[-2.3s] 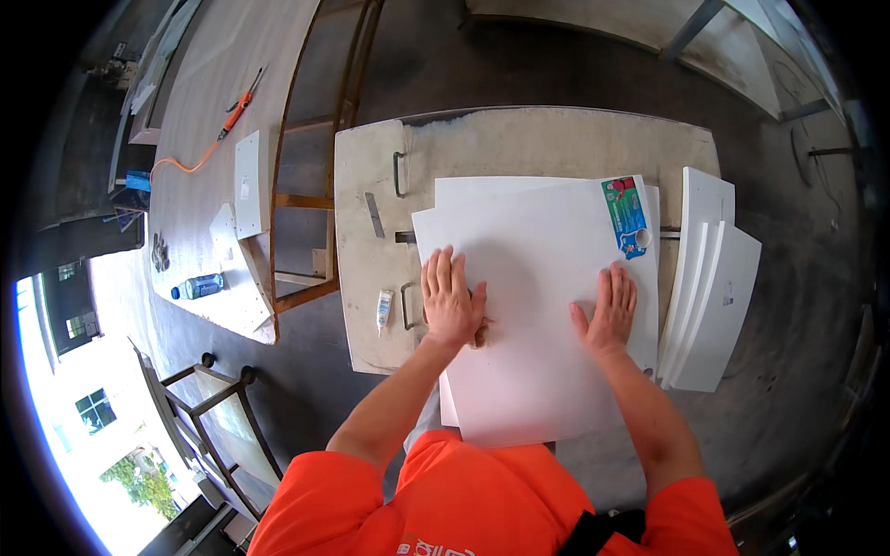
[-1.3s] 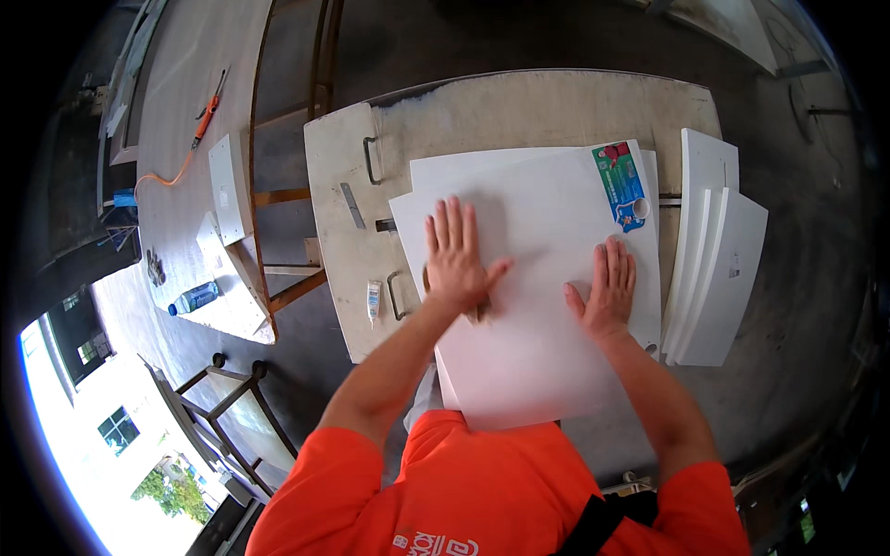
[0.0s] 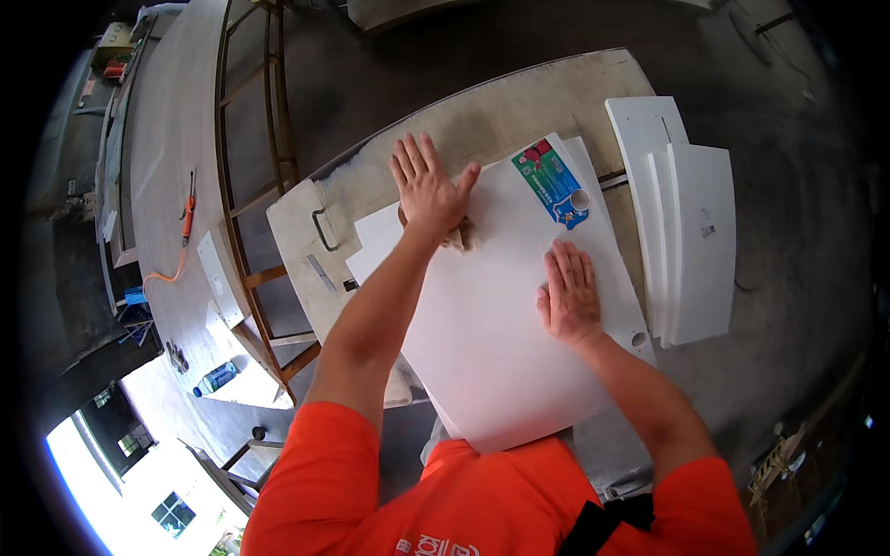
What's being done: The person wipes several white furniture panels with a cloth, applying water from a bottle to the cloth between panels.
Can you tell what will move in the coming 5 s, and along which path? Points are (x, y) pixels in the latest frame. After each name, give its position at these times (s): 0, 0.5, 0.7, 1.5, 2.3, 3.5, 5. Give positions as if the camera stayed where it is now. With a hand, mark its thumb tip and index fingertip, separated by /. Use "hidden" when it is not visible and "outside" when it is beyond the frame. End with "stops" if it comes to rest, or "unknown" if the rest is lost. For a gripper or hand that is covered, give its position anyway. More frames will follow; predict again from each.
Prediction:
brown wiping cloth: (451, 231) (490, 239) (515, 266) (484, 215) (484, 215) (484, 215) (543, 229)
large white panel with colorful sticker: (496, 295) (504, 293) (509, 290) (515, 300) stops
left hand: (474, 165)/(421, 134) (523, 179)/(472, 137) (551, 211)/(514, 160) unknown
right hand: (540, 294)/(548, 258) (546, 293)/(555, 256) (555, 290)/(567, 255) (517, 456)/(514, 424) outside (621, 326)/(628, 312) (527, 279)/(548, 230)

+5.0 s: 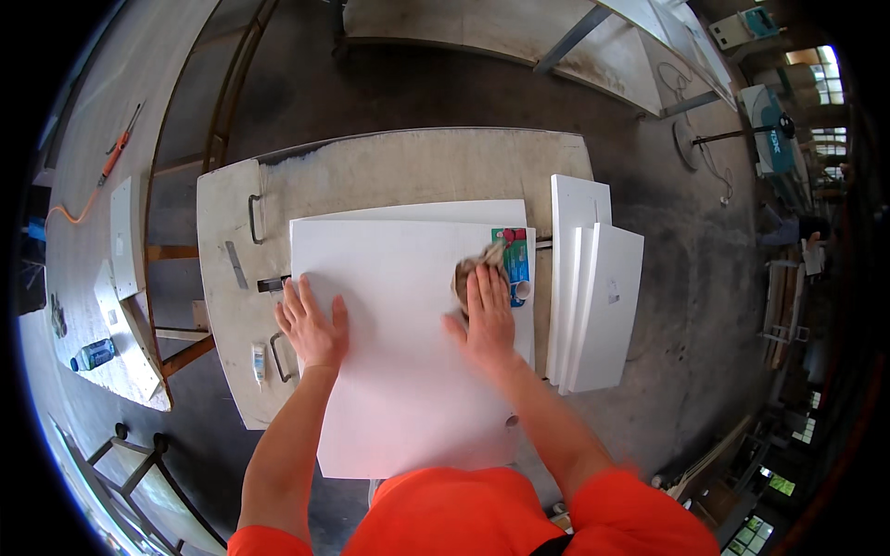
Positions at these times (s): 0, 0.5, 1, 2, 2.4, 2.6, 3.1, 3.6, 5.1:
brown wiping cloth: (478, 271) (500, 226) (522, 289) (524, 309) (524, 299) (532, 268) (530, 265) (456, 312) (472, 282)
right hand: (444, 316)/(474, 274) (457, 274)/(497, 235) (475, 321)/(521, 290) (518, 315)/(527, 305) (522, 299)/(532, 294) (532, 252)/(536, 252) (533, 252)/(534, 262) (459, 306)/(468, 301) (478, 282)/(484, 285)

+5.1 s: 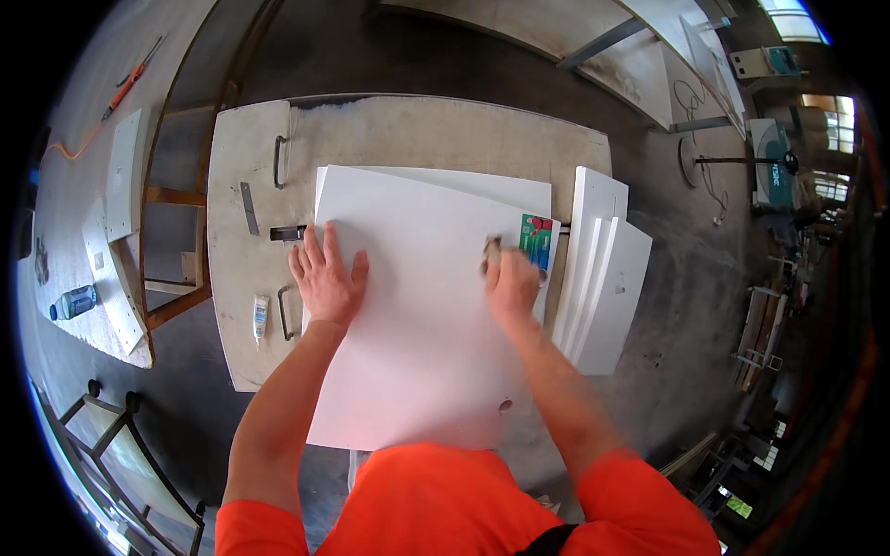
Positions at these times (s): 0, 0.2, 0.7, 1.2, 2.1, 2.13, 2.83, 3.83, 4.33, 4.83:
brown wiping cloth: (492, 254) (504, 242) (510, 239) (506, 271) (483, 364) (487, 356) (434, 378) (235, 387) (277, 403) (338, 407)
plastic water bottle with blue cap: (75, 302) (75, 302) (75, 302) (75, 302) (75, 302) (75, 302) (75, 302) (77, 309) (262, 437) (296, 457)
large white panel with colorful sticker: (424, 309) (425, 309) (432, 310) (431, 327) (417, 320) stops
left hand: (358, 254)/(326, 222) (359, 254)/(326, 223) (361, 249)/(329, 217) (385, 258)/(373, 216) (385, 293)/(394, 254) (384, 291)/(393, 253) (261, 299)/(230, 283) (89, 303)/(76, 295) (263, 428)/(245, 399) (274, 436)/(268, 405)
right hand: (494, 257)/(499, 261) (502, 253)/(509, 257) (507, 244)/(515, 249) (499, 290)/(505, 295) (473, 374)/(491, 357) (479, 363)/(498, 345) (439, 377)/(428, 367) (250, 374)/(233, 352) (296, 406)/(284, 407) (376, 392)/(344, 400)

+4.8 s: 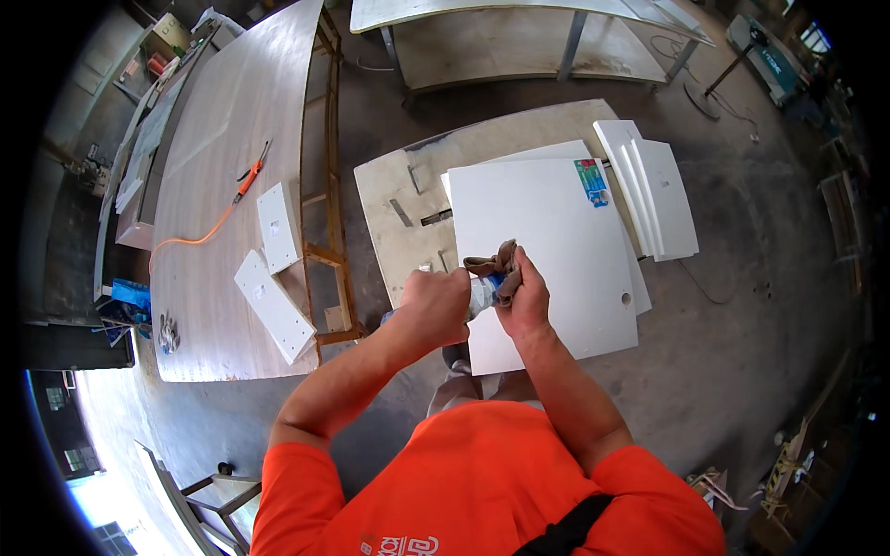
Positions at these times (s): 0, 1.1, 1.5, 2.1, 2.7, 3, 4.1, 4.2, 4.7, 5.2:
brown wiping cloth: (499, 268) (483, 245) (472, 237) (464, 179) (458, 185) (545, 165) (480, 196) (489, 178) (486, 230) (477, 228)
plastic water bottle with blue cap: (477, 293) (237, 356) (234, 366) (236, 345) stops
left hand: (454, 325)/(448, 293) (240, 347)/(223, 360) (234, 354)/(225, 370) (485, 313)/(482, 294) (507, 302)/(497, 279) (507, 304)/(497, 281) (507, 301)/(498, 281) (508, 301)/(499, 282) (505, 302)/(497, 286) (501, 303)/(496, 292)
right hand: (520, 248)/(502, 255) (467, 269)/(480, 234) (461, 266)/(473, 224) (444, 216)/(458, 177) (437, 231)/(451, 191) (514, 192)/(539, 164) (467, 204)/(475, 181) (467, 184)/(481, 159) (468, 228)/(482, 191) (446, 240)/(455, 202)

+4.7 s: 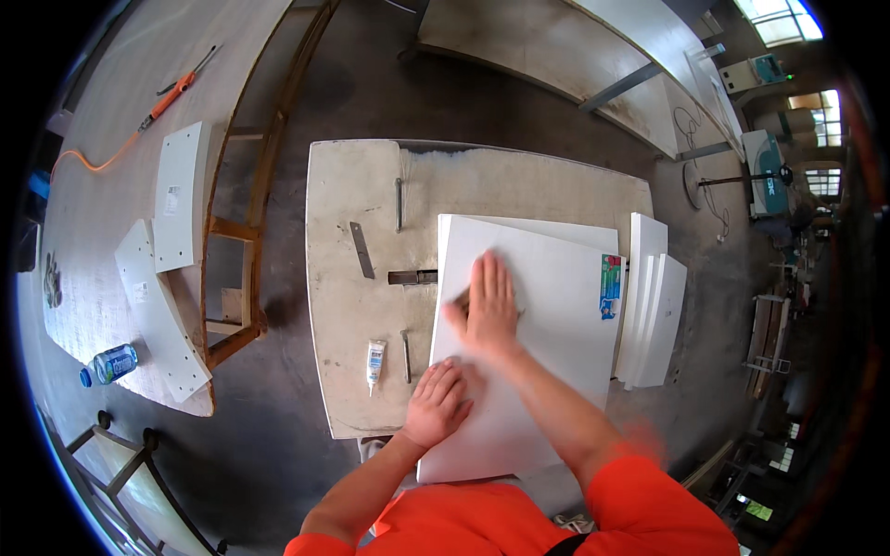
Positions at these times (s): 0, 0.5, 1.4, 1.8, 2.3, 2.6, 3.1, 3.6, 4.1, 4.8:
brown wiping cloth: (474, 302) (468, 304) (516, 217) (533, 224) (522, 322) (539, 268) (539, 337) (547, 316) (557, 270) (557, 283)
left hand: (468, 402)/(466, 383) (462, 401)/(463, 390) (465, 353)/(456, 318) (465, 353)/(452, 316) (453, 353)/(443, 315) (456, 353)/(445, 314) (447, 351)/(438, 312) (514, 340)/(522, 312) (561, 302)/(564, 277) (557, 306)/(562, 283)
right hand: (451, 289)/(488, 245) (420, 303)/(450, 251) (485, 229)/(522, 198) (507, 233)/(542, 204) (498, 307)/(533, 265) (515, 275)/(556, 236) (517, 327)/(558, 283) (546, 326)/(574, 293) (539, 395)/(571, 371) (534, 400)/(565, 373)

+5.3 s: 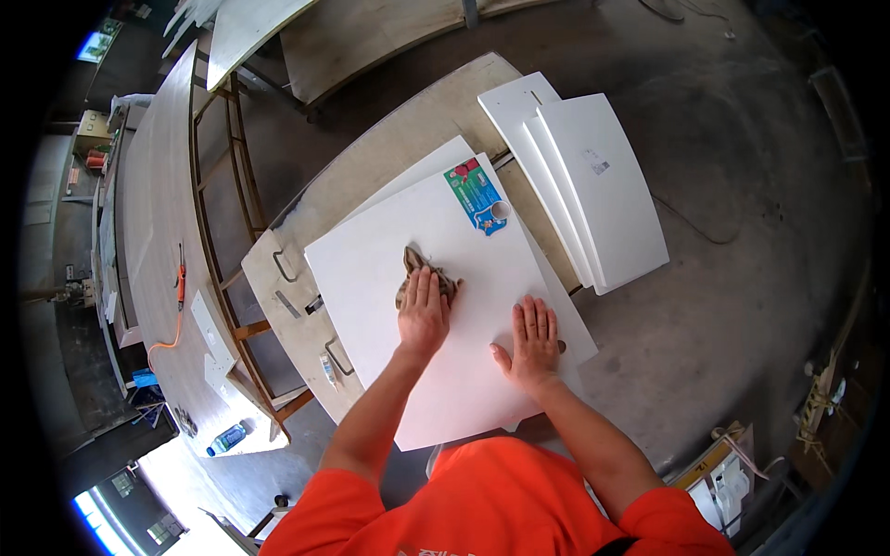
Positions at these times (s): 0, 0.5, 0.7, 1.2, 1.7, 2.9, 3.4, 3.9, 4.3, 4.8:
brown wiping cloth: (424, 277) (394, 213) (418, 283) (380, 226) (404, 238) (386, 214) (387, 210) (454, 225) (474, 260) (474, 222)
large white panel with colorful sticker: (445, 300) (438, 303) (444, 301) (436, 303) (438, 303) (433, 303) (424, 296) stops
left hand: (438, 288)/(428, 266) (418, 236)/(406, 218) (429, 293)/(417, 272) (399, 248)/(394, 233) (411, 254)/(407, 240) (398, 230)/(375, 207) (417, 238)/(401, 212) (466, 240)/(460, 213) (484, 280)/(480, 254) (492, 249)/(484, 222)
right hand: (494, 348)/(517, 306) (489, 347)/(512, 306) (495, 347)/(518, 306) (491, 347)/(514, 307) (491, 349)/(514, 308) (497, 346)/(519, 304) (487, 323)/(506, 278) (492, 324)/(513, 280) (490, 321)/(512, 280) (498, 318)/(516, 281)

